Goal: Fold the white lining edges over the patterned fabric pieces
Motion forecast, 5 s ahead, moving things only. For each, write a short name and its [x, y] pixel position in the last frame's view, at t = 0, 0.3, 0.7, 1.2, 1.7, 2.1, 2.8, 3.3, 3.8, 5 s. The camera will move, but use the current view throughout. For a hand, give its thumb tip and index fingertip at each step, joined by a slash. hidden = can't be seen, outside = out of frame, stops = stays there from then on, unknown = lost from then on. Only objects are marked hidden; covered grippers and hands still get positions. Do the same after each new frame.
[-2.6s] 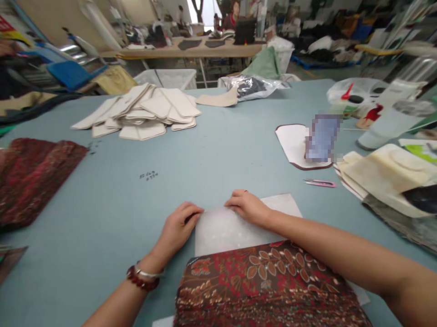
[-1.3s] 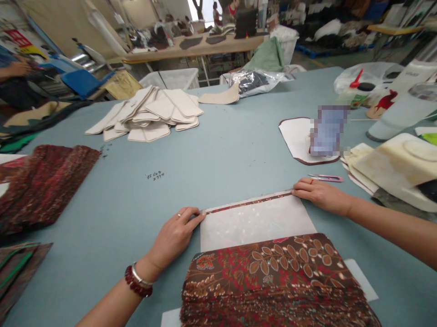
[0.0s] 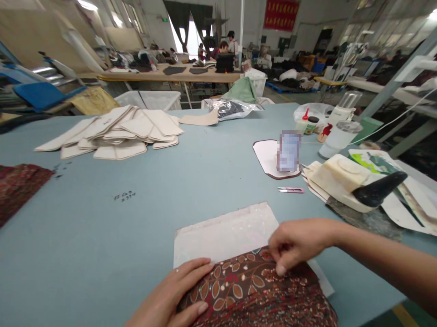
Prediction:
patterned fabric piece with white lining: [242, 272] [229, 278] stops
patterned fabric piece with white lining: [225, 234] [225, 234] [215, 236] [223, 227] [224, 239] [225, 237] [227, 238] [225, 243] [226, 242] [233, 238]
left hand: [199, 302]/[213, 267] [188, 318]/[202, 278] [166, 263]/[169, 265] [181, 238]/[186, 243] [178, 240]/[178, 237] [176, 241]/[177, 235] [177, 238]/[176, 240] [180, 235]/[185, 232] [178, 235]/[186, 233] [168, 246]/[180, 241]
right hand: [280, 280]/[284, 269] [196, 253]/[190, 255] [197, 257]/[198, 259] [191, 254]/[193, 249] [196, 238]/[202, 227] [255, 217]/[254, 211] [252, 216]/[257, 209] [208, 229]/[208, 223] [205, 225]/[198, 229] [275, 206]/[268, 212]

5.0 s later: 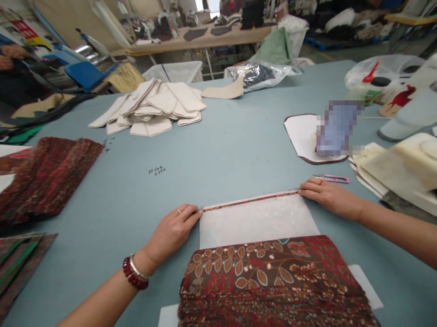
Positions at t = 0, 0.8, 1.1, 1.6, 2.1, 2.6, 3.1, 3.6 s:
patterned fabric piece with white lining: [256, 220] [277, 263] [265, 263] stops
patterned fabric piece with white lining: hidden [249, 223] [249, 223] [252, 218] [245, 231] [253, 221] [253, 221] [248, 225]
left hand: [195, 219]/[205, 216] [194, 303]/[195, 313] [193, 302]/[195, 304] [209, 221]/[209, 230] [203, 219]/[203, 220] [202, 216]/[200, 218] [203, 214]/[204, 210] [204, 211]/[213, 210]
right hand: [309, 195]/[299, 200] [270, 185]/[276, 191] [222, 228]/[216, 229] [223, 232]/[222, 231] [226, 218]/[224, 210] [284, 203]/[287, 202] [280, 203]/[283, 200] [246, 201]/[239, 205]

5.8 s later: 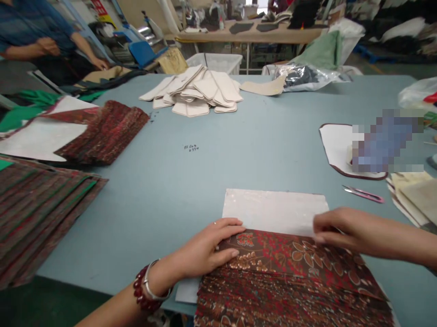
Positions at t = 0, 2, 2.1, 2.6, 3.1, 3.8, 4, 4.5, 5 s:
patterned fabric piece with white lining: [287, 255] hidden [268, 234] [268, 234] [268, 234] [268, 234] [268, 234] [268, 234] hidden
patterned fabric piece with white lining: [274, 212] [266, 199] [271, 208] [271, 215] [270, 218] [272, 214] [272, 213] [278, 219] [276, 252]
right hand: [300, 230]/[308, 237] [317, 205]/[313, 202] [305, 204]/[302, 200] [259, 192]/[250, 193] [257, 200]/[252, 196] [313, 203]/[303, 203] [339, 202]/[326, 203] [339, 236]/[346, 243] [264, 210]/[263, 216]

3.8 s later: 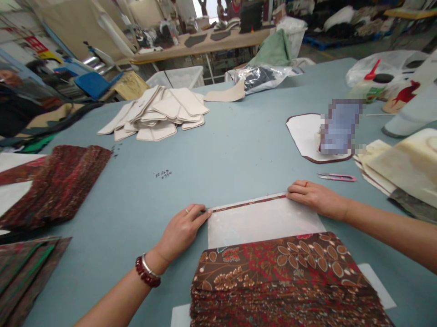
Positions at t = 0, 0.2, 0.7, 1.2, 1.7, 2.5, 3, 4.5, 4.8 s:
patterned fabric piece with white lining: [263, 221] [263, 219] [269, 224] [274, 261] stops
patterned fabric piece with white lining: hidden hidden [268, 205] [268, 205] [270, 215] [264, 220] [261, 221] [263, 218] [263, 218]
left hand: [200, 219]/[211, 214] [197, 220]/[211, 213] [197, 217]/[205, 207] [219, 293]/[231, 264] [208, 234]/[209, 237] [209, 216]/[211, 215] [213, 212]/[218, 207] [210, 221]/[220, 213] [212, 223]/[222, 215]
right hand: [295, 201]/[287, 203] [318, 193]/[308, 196] [323, 231]/[331, 236] [247, 225]/[248, 231] [229, 231]/[232, 233] [271, 206]/[278, 203] [249, 202]/[245, 204] [322, 191]/[309, 194] [312, 202]/[291, 199]

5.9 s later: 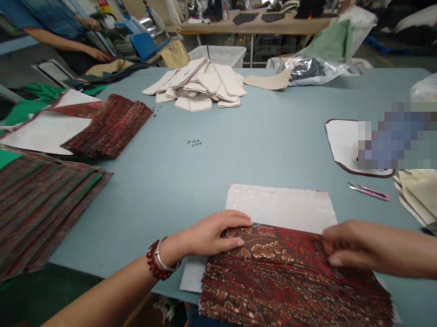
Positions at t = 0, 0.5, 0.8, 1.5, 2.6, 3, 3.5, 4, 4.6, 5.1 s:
patterned fabric piece with white lining: [280, 207] [284, 203] [286, 202] [281, 206] [276, 211] [278, 209] [276, 207] [282, 246] [277, 244] [277, 244]
left hand: [241, 238]/[254, 222] [214, 208]/[223, 207] [238, 194]/[236, 205] [235, 188]/[233, 190] [239, 192]/[249, 192] [225, 192]/[236, 191] [217, 191]/[233, 188] [229, 195]/[237, 190] [220, 217]/[226, 212] unknown
right hand: [312, 242]/[324, 252] [247, 208]/[248, 211] [247, 208]/[246, 209] [299, 200]/[307, 199] [270, 195]/[261, 194] [300, 197]/[290, 198] [342, 193]/[330, 194] [374, 288]/[380, 291] [244, 207]/[245, 210] [245, 206]/[247, 209]

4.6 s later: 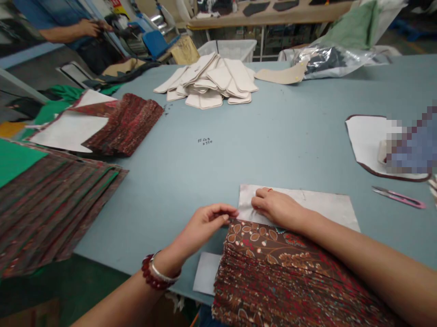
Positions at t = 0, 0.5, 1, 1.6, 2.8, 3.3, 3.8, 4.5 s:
patterned fabric piece with white lining: [302, 203] [303, 207] [291, 215] [290, 212] [294, 211] [295, 209] [300, 211] [301, 219]
right hand: [256, 208]/[257, 212] [257, 207]/[259, 211] [266, 198]/[267, 190] [284, 189]/[277, 190] [341, 203]/[326, 202] [362, 197]/[354, 195] [344, 199]/[342, 200] [368, 228]/[362, 215]

